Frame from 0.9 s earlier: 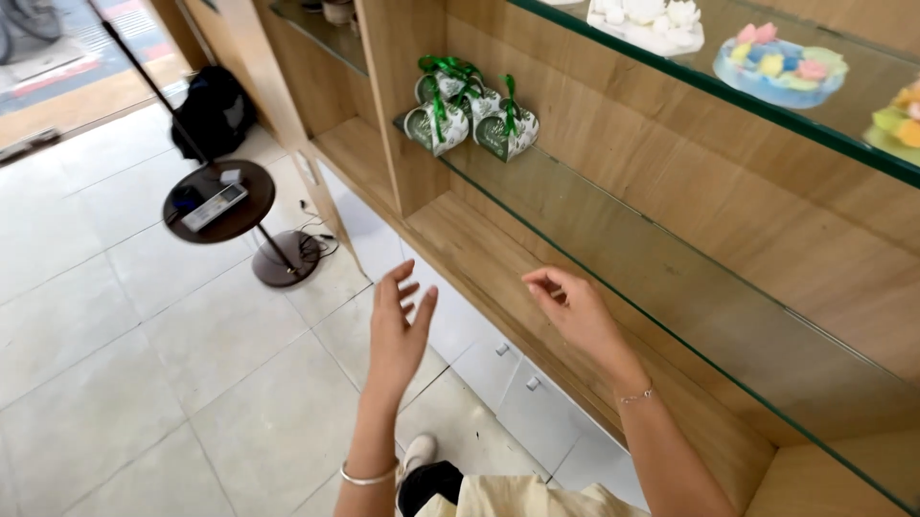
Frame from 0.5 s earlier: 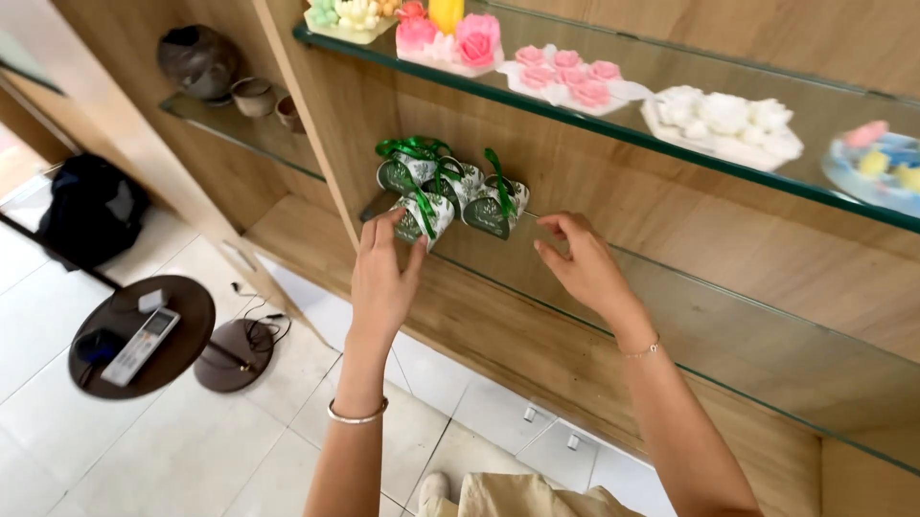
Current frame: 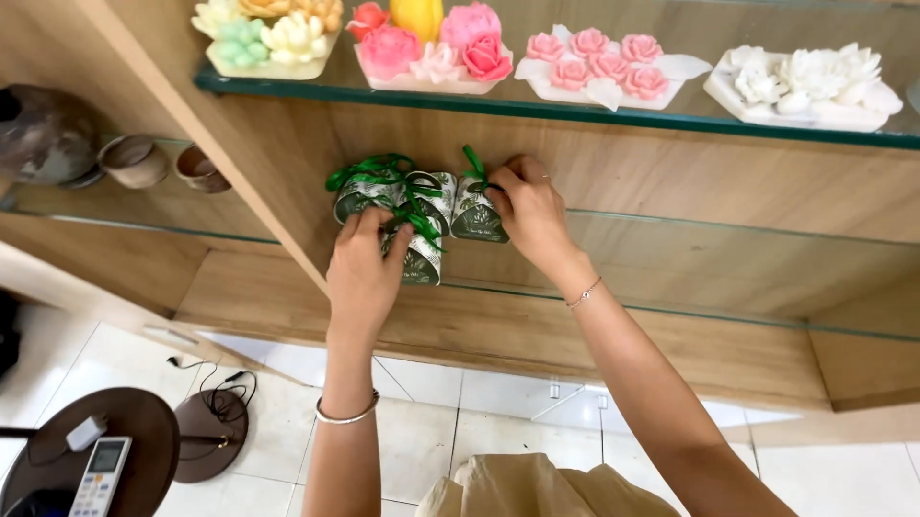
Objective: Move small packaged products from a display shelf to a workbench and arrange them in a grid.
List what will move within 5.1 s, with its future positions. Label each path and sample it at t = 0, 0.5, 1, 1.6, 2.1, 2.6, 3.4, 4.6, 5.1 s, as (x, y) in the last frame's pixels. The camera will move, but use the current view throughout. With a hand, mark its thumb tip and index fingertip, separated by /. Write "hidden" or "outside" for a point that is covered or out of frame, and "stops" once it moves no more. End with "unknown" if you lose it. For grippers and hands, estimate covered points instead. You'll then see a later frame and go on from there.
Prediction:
green and white gift box with ribbon: (417, 253) (502, 300) (759, 474) outside outside outside outside outside hidden
green and white gift box with ribbon: (479, 210) (564, 280) (872, 516) outside outside outside outside hidden hidden
left hand: (407, 228)/(389, 219) (497, 288)/(481, 281) (772, 449)/(749, 436) outside outside outside outside unknown
right hand: (491, 192)/(493, 185) (584, 266)/(585, 257) outside outside outside outside outside unknown

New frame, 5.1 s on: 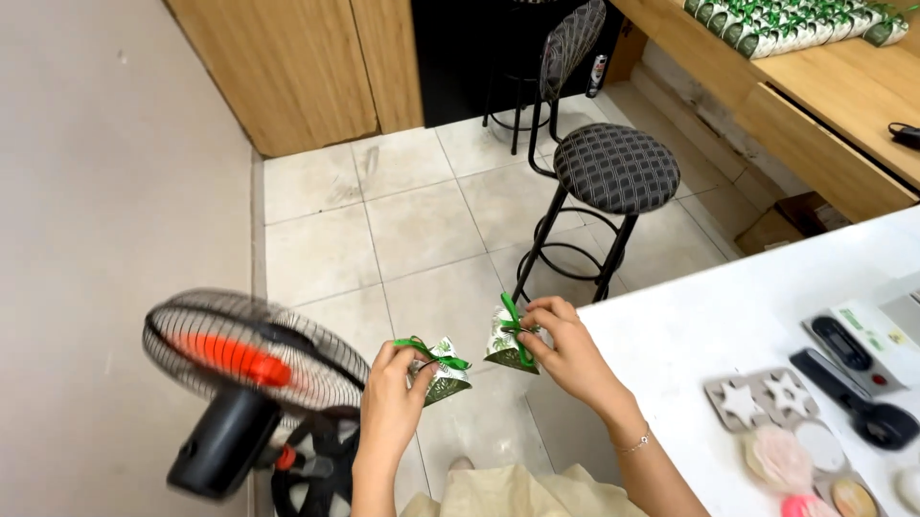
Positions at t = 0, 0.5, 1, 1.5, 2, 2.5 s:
green and white gift box with ribbon: (443, 373) (423, 204) (432, 117) (446, 45) (500, 22) outside
green and white gift box with ribbon: (512, 342) (468, 186) (469, 91) (484, 55) (536, 22) (620, 7)
left hand: (434, 367)/(423, 361) (412, 194)/(406, 192) (419, 106)/(416, 108) (443, 35)/(443, 35) (502, 14)/(500, 14) outside
right hand: (522, 337)/(524, 330) (477, 177)/(480, 177) (475, 89)/(477, 86) (490, 53)/(493, 52) (542, 21)/(546, 22) (625, 8)/(627, 9)

